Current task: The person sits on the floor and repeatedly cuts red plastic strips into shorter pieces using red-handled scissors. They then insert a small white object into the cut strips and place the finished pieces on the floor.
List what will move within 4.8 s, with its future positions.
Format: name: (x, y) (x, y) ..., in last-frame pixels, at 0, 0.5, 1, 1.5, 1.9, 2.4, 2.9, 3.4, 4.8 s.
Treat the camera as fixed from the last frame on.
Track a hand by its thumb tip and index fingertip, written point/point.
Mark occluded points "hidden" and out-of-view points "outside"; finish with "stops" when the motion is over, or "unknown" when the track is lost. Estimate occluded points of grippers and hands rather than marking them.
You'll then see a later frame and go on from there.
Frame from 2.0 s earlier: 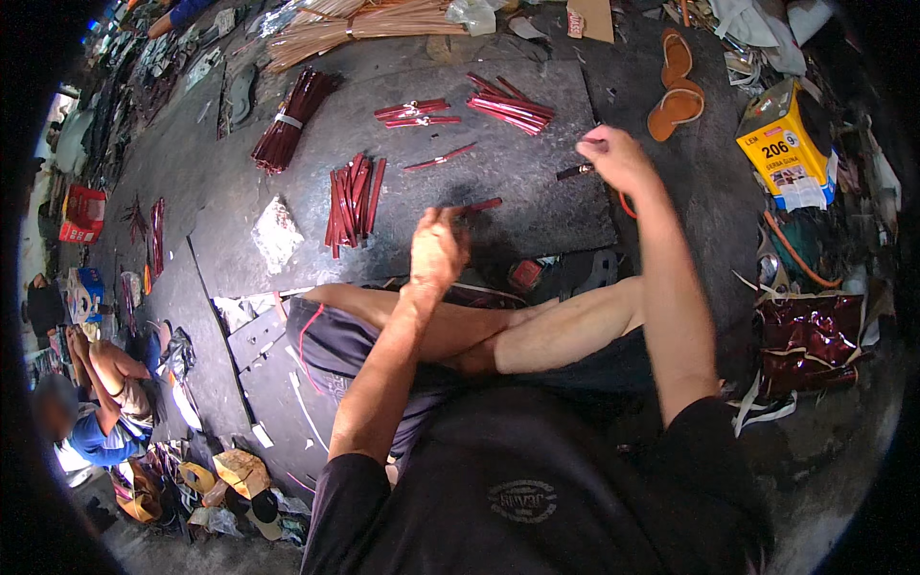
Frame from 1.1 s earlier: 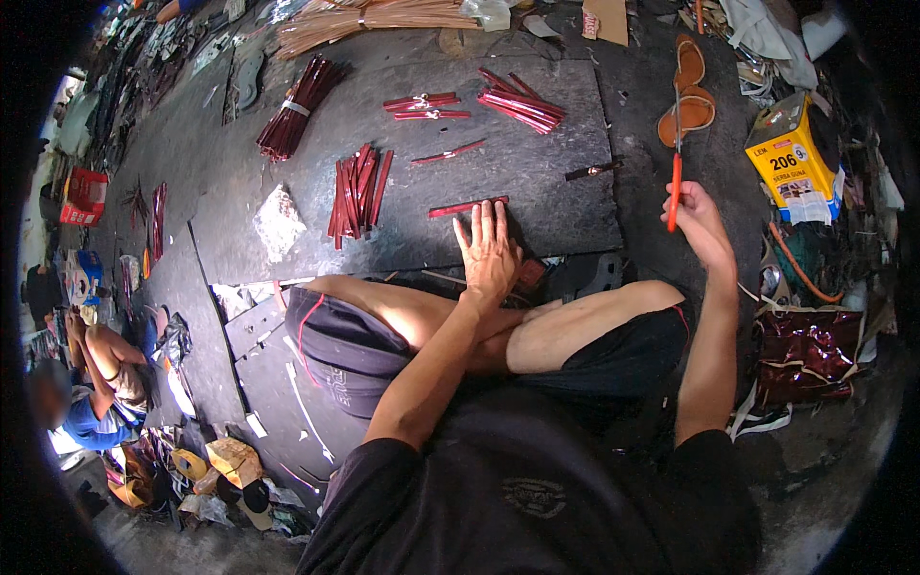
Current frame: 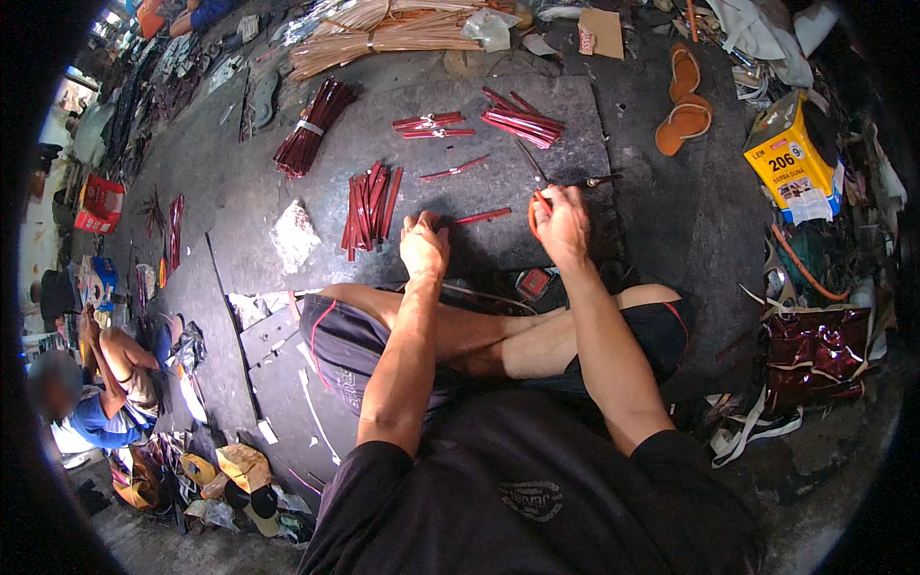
red strip with silver buckle: (454, 170) (454, 170) (454, 170) (454, 170) (454, 170) (455, 174) (458, 170) (458, 178) (470, 210)
left hand: (445, 232)/(434, 218) (440, 229)/(432, 218) (420, 233)/(422, 224) (429, 228)/(422, 227) (424, 196)/(409, 191) (422, 178)/(413, 180) (430, 189)/(426, 182) (431, 198)/(424, 190) (434, 217)/(428, 217)
right hand: (538, 207)/(547, 194) (545, 206)/(552, 197) (548, 206)/(556, 195) (546, 210)/(556, 197) (514, 188)/(523, 173) (487, 164)/(495, 163) (493, 159)/(494, 145) (483, 167)/(487, 165) (510, 197)/(507, 196)

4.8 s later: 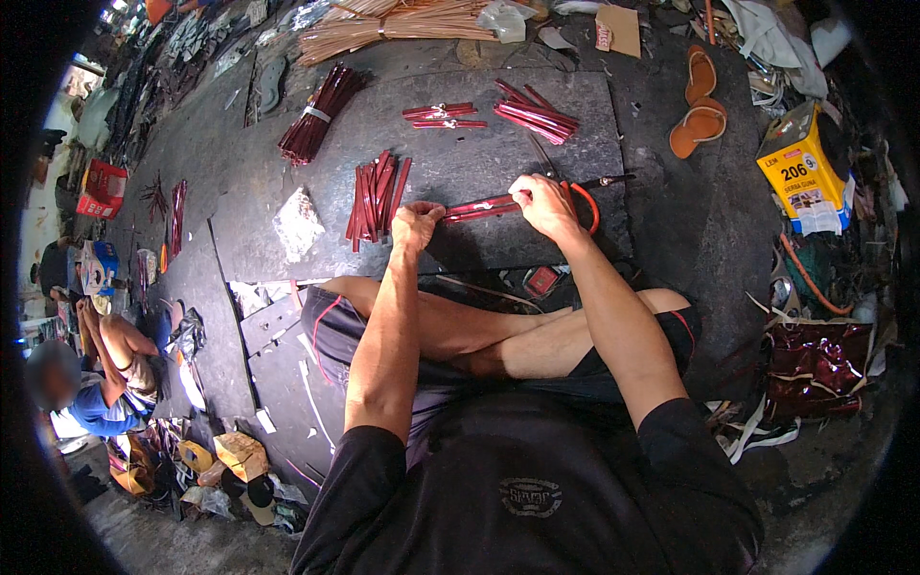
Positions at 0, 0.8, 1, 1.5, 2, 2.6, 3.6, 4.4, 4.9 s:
red-handled scissors: (565, 185) (557, 195) (552, 187) (518, 257) (510, 258) (507, 258) (504, 227) (524, 251) (523, 250)
left hand: (442, 210)/(436, 209) (441, 210)/(437, 210) (437, 206)/(432, 203) (476, 251)/(472, 222) (483, 255)/(474, 218) (486, 256)/(475, 219) (486, 251)/(475, 218) (490, 264)/(483, 215) (494, 265)/(487, 217)
right hand: (520, 193)/(517, 191) (569, 229)/(592, 191) (565, 218)/(581, 193) (549, 237)/(524, 289) (534, 229)/(513, 294) (526, 230)/(516, 293) (505, 191)/(520, 262) (540, 213)/(530, 287) (536, 212)/(528, 285)

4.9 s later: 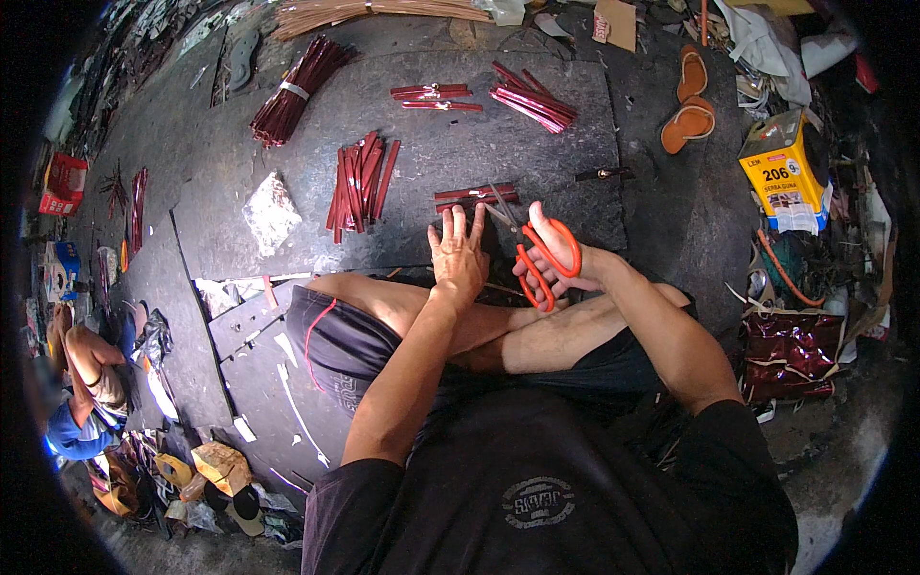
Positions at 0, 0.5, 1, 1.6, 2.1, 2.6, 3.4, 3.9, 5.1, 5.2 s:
red-handled scissors: (529, 243) (527, 215) (531, 240) (600, 197) (593, 204) stops
red plastic strip: (477, 203) (477, 203) (477, 203) (477, 203) (477, 203) (477, 203) (477, 203) (477, 203) (369, 278) (339, 292)
left hand: (483, 255)/(478, 204) (483, 250)/(479, 206) (477, 240)/(468, 199) (276, 341)/(255, 322) (358, 380)/(334, 368) (288, 362)/(281, 346) (456, 314)/(437, 318) (457, 297)/(450, 295) (347, 269)/(356, 264) (312, 284)/(323, 275)
right hand: (541, 203)/(524, 276) (520, 170)/(529, 255) (531, 203)/(538, 270) (603, 211)/(612, 175) (611, 225)/(613, 201) (604, 150)/(605, 160) (631, 218)/(619, 211) (502, 193)/(507, 187) (369, 217)/(369, 205) (318, 223)/(317, 214)

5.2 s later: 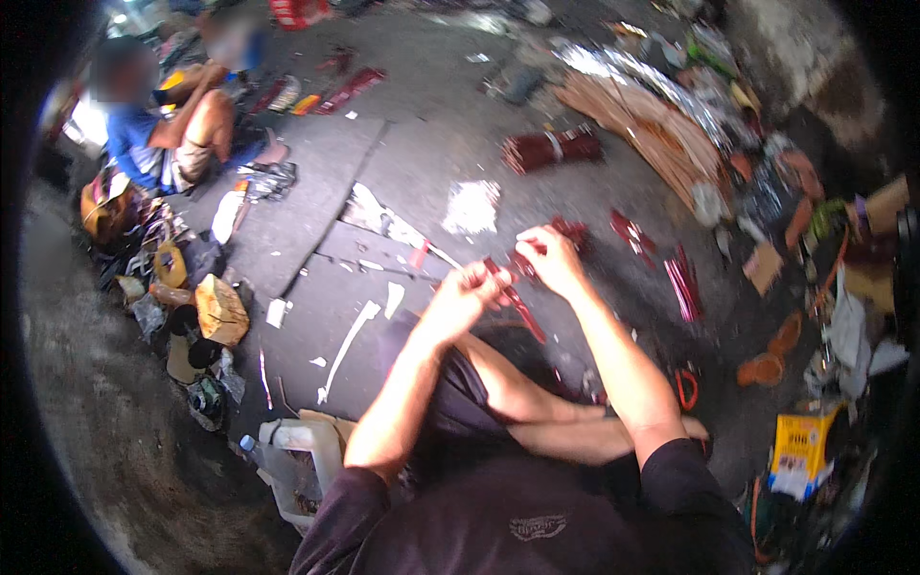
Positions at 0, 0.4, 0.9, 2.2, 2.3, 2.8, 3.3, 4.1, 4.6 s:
red plastic strip: (515, 299) (523, 275) (525, 269) (517, 268) (520, 267) (510, 275) (515, 273) (515, 275) (566, 308)
clear bag of small buckles: (471, 207) (471, 207) (485, 212) (502, 211) stops
left hand: (509, 278)/(513, 279) (506, 256)/(516, 258) (505, 251)/(517, 253) (501, 251)/(512, 253) (502, 250)/(513, 252) (496, 255)/(504, 258) (502, 253)/(512, 259) (499, 254)/(510, 259) (580, 278)/(586, 282)
right hand: (523, 246)/(524, 240) (494, 214)/(493, 208) (500, 208)/(501, 209) (505, 205)/(507, 200) (507, 199)/(508, 198) (501, 212)/(501, 215) (504, 208)/(508, 213) (508, 205)/(511, 204) (600, 290)/(601, 289)

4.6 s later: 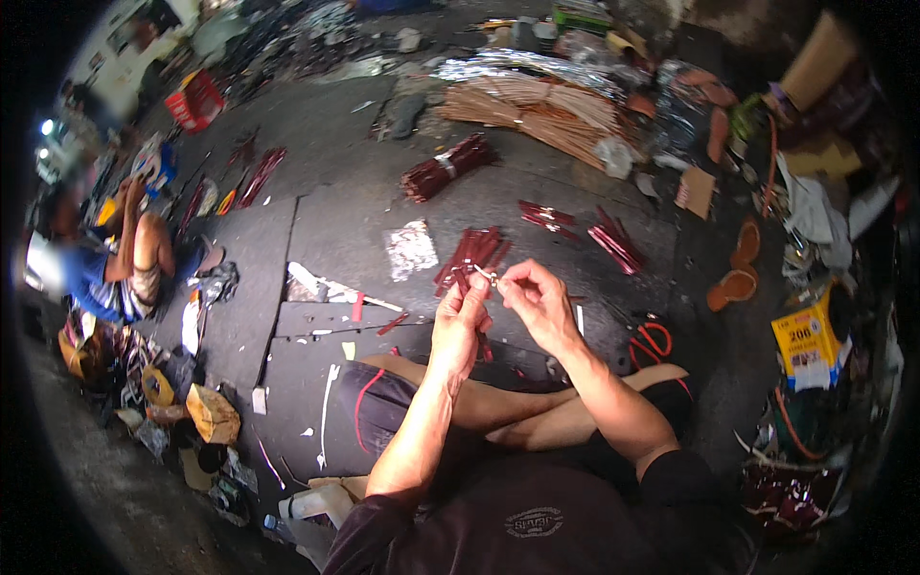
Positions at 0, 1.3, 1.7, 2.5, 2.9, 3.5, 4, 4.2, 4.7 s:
red plastic strip: (476, 316) (517, 360) (517, 361) (523, 338) (535, 339) (538, 341) (542, 346) stops
small silver-white buckle: (489, 276) (551, 349) (550, 351) (575, 347) (578, 360) (553, 355) (549, 355) stops
left hand: (478, 284)/(487, 284) (541, 341)/(545, 345) (545, 339)/(546, 345) (503, 322)/(512, 303) (508, 342)/(517, 318) (517, 338)/(527, 341) (531, 352)/(536, 335) (540, 359)/(540, 334) (543, 366)/(541, 342)
right hand: (503, 287)/(505, 285) (564, 359)/(564, 340) (565, 354)/(563, 337) (587, 358)/(582, 346) (586, 371)/(586, 365) (563, 366)/(562, 357) stops

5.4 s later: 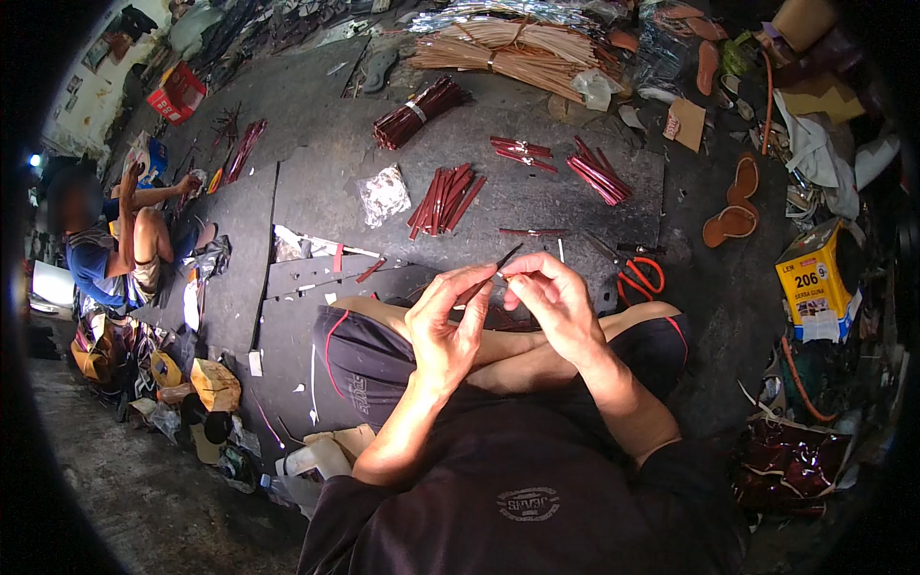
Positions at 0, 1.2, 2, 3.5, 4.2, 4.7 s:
red plastic strip: (490, 273) (494, 266) (490, 280) (495, 287) stops
small silver-white buckle: (502, 277) (499, 281) (493, 288) (495, 297) stops
left hand: (487, 287)/(486, 269) (488, 293)/(478, 269) (488, 299)/(482, 271) (496, 315)/(484, 286) (498, 317)/(494, 288) (492, 310)/(480, 279)
right hand: (511, 289)/(508, 274) (507, 292)/(513, 272) (507, 298)/(511, 281) (509, 308)/(514, 284) stops

